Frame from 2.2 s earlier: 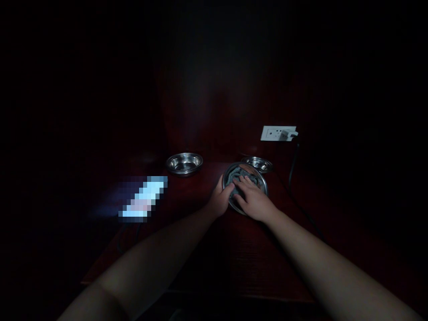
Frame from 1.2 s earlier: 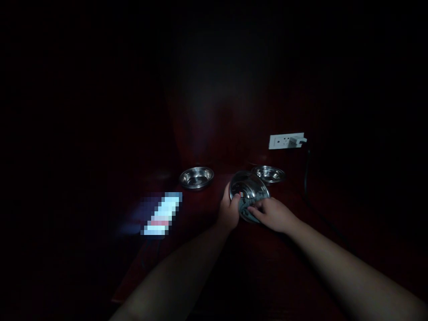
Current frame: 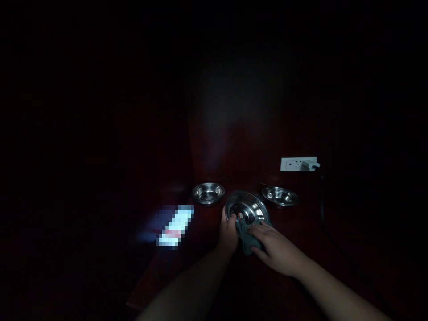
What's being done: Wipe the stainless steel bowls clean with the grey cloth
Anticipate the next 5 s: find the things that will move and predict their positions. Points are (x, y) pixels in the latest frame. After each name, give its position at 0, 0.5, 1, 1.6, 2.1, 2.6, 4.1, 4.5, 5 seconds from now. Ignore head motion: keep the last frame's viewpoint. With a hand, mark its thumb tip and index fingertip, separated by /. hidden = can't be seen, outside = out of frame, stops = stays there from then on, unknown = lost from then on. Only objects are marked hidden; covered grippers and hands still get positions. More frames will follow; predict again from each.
stainless steel bowl: (247, 214) (251, 214) (255, 212) (256, 209) (257, 212) (258, 211) (258, 212) (262, 217) (266, 219)
grey cloth: (247, 236) (250, 237) (255, 229) (256, 226) (257, 225) (258, 226) (262, 226) (261, 230) (262, 238)
left hand: (234, 213)/(232, 202) (237, 213)/(236, 203) (243, 210)/(242, 201) (243, 210)/(241, 198) (245, 210)/(243, 202) (245, 214)/(244, 204) (251, 217)/(252, 209) (251, 221)/(252, 211) (253, 223)/(253, 211)
right hand: (254, 249)/(245, 233) (250, 248)/(242, 233) (261, 243)/(250, 237) (260, 237)/(253, 231) (259, 233)/(267, 234) (260, 234)/(268, 233) (267, 225)/(277, 235) (263, 228)/(271, 238) (270, 244)/(267, 247)

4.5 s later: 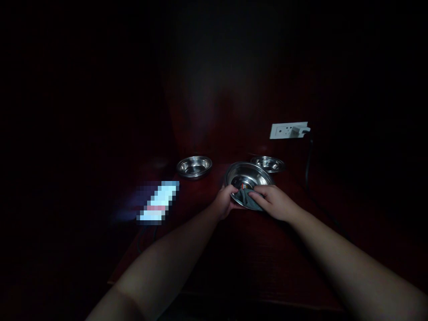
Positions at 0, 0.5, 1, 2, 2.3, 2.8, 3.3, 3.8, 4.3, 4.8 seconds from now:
stainless steel bowl: (249, 185) (253, 187) (255, 188) (257, 190) (256, 189) (262, 192) (262, 195) (255, 187) (264, 192) (257, 190)
grey cloth: (248, 197) (248, 205) (246, 202) (254, 183) (252, 192) (251, 198) (257, 180) (256, 184) (256, 187) (257, 182)
left hand: (238, 190)/(240, 181) (240, 191)/(240, 181) (237, 181)/(243, 180) (247, 188)/(244, 173) (245, 187)/(242, 172) (244, 184)/(247, 175) (248, 188)/(250, 179) (244, 185)/(243, 173) (250, 188)/(250, 175) (245, 186)/(244, 175)
right hand: (250, 195)/(257, 204) (256, 209)/(254, 212) (255, 210)/(238, 201) (259, 191)/(255, 184) (260, 198)/(259, 196) (252, 204)/(246, 205) (263, 183)/(256, 179) (262, 191)/(260, 190) (253, 194)/(247, 191) (263, 185)/(260, 185)

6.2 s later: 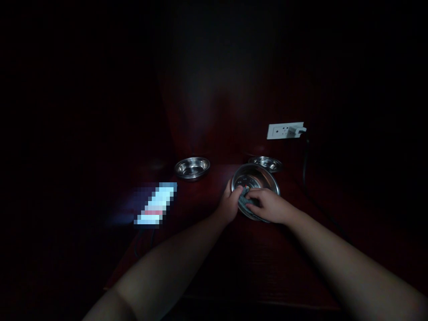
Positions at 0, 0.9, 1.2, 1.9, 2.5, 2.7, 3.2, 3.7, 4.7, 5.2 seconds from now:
grey cloth: (247, 199) (249, 200) (248, 201) (249, 202) (249, 202) (249, 201) (248, 199) (245, 186) (249, 192) (249, 192)
right hand: (247, 205)/(248, 207) (247, 205)/(249, 207) (247, 205)/(249, 207) (247, 206)/(249, 207) (247, 205)/(249, 207) (247, 205)/(249, 207) (248, 204)/(241, 196) (247, 200)/(241, 184) (251, 198)/(254, 196) (250, 199)/(251, 193)

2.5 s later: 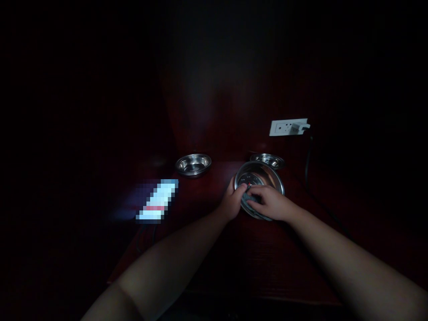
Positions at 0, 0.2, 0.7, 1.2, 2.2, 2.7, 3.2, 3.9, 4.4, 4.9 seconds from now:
grey cloth: (251, 199) (251, 199) (250, 196) (246, 183) (251, 190) (250, 189) (250, 184) (249, 186) (251, 186) (250, 198)
right hand: (249, 202)/(251, 204) (248, 202)/(250, 204) (249, 201)/(242, 193) (249, 198)/(243, 181) (252, 196)/(255, 193) (252, 196)/(252, 191) (250, 198)/(247, 180) (250, 198)/(243, 185) (255, 194)/(251, 185) (255, 202)/(255, 201)

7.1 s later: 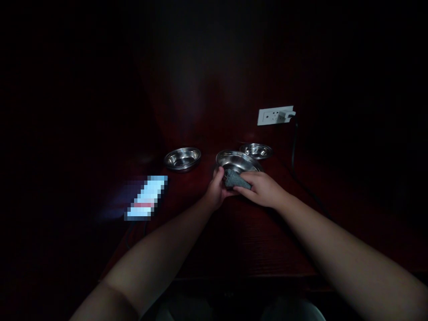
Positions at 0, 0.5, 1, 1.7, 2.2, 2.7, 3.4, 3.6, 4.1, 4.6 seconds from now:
stainless steel bowl: (238, 170) (247, 176) (250, 179) (243, 174) (252, 180) (246, 178) (243, 173) (240, 170) (235, 168) (243, 164)
grey cloth: (237, 180) (235, 181) (246, 164) (237, 185) (238, 174) (240, 171) (236, 184) (236, 187) (246, 167) (271, 159)
left hand: (221, 166)/(228, 166) (227, 170)/(234, 168) (234, 175)/(238, 170) (228, 172)/(229, 164) (234, 174)/(237, 165) (230, 173)/(232, 165) (226, 171)/(229, 163) (222, 168)/(225, 163) (214, 165)/(226, 164) (209, 165)/(220, 165)
right hand: (236, 189)/(241, 190) (236, 186)/(236, 190) (252, 172)/(243, 164) (242, 191)/(238, 190) (243, 182)/(233, 178) (250, 177)/(243, 173) (235, 189)/(237, 193) (235, 199)/(236, 193) (242, 177)/(248, 183) (268, 152)/(261, 160)

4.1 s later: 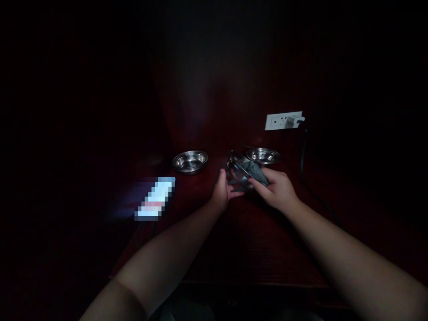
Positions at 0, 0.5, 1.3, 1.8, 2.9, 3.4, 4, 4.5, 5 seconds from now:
stainless steel bowl: (243, 172) (251, 169) (241, 175) (236, 175) (243, 186) (245, 190) (245, 180) (246, 181) (241, 174)
grey cloth: (255, 172) (280, 164) (274, 165) (271, 166) (253, 182) (261, 188) (261, 171) (259, 174) (257, 170)
left hand: (222, 168)/(234, 168) (216, 169)/(227, 169) (213, 168)/(221, 167) (207, 167)/(214, 165) (215, 167)/(240, 176) (226, 183)/(237, 185) (223, 181)/(232, 179) (223, 172)/(228, 171) (227, 179)/(224, 170)
right hand: (250, 182)/(257, 188) (277, 157)/(269, 165) (269, 162)/(262, 171) (285, 158)/(274, 163) (252, 184)/(263, 189) (260, 187)/(271, 193) (269, 166)/(270, 156) (262, 175)/(262, 176) (264, 168)/(261, 170)

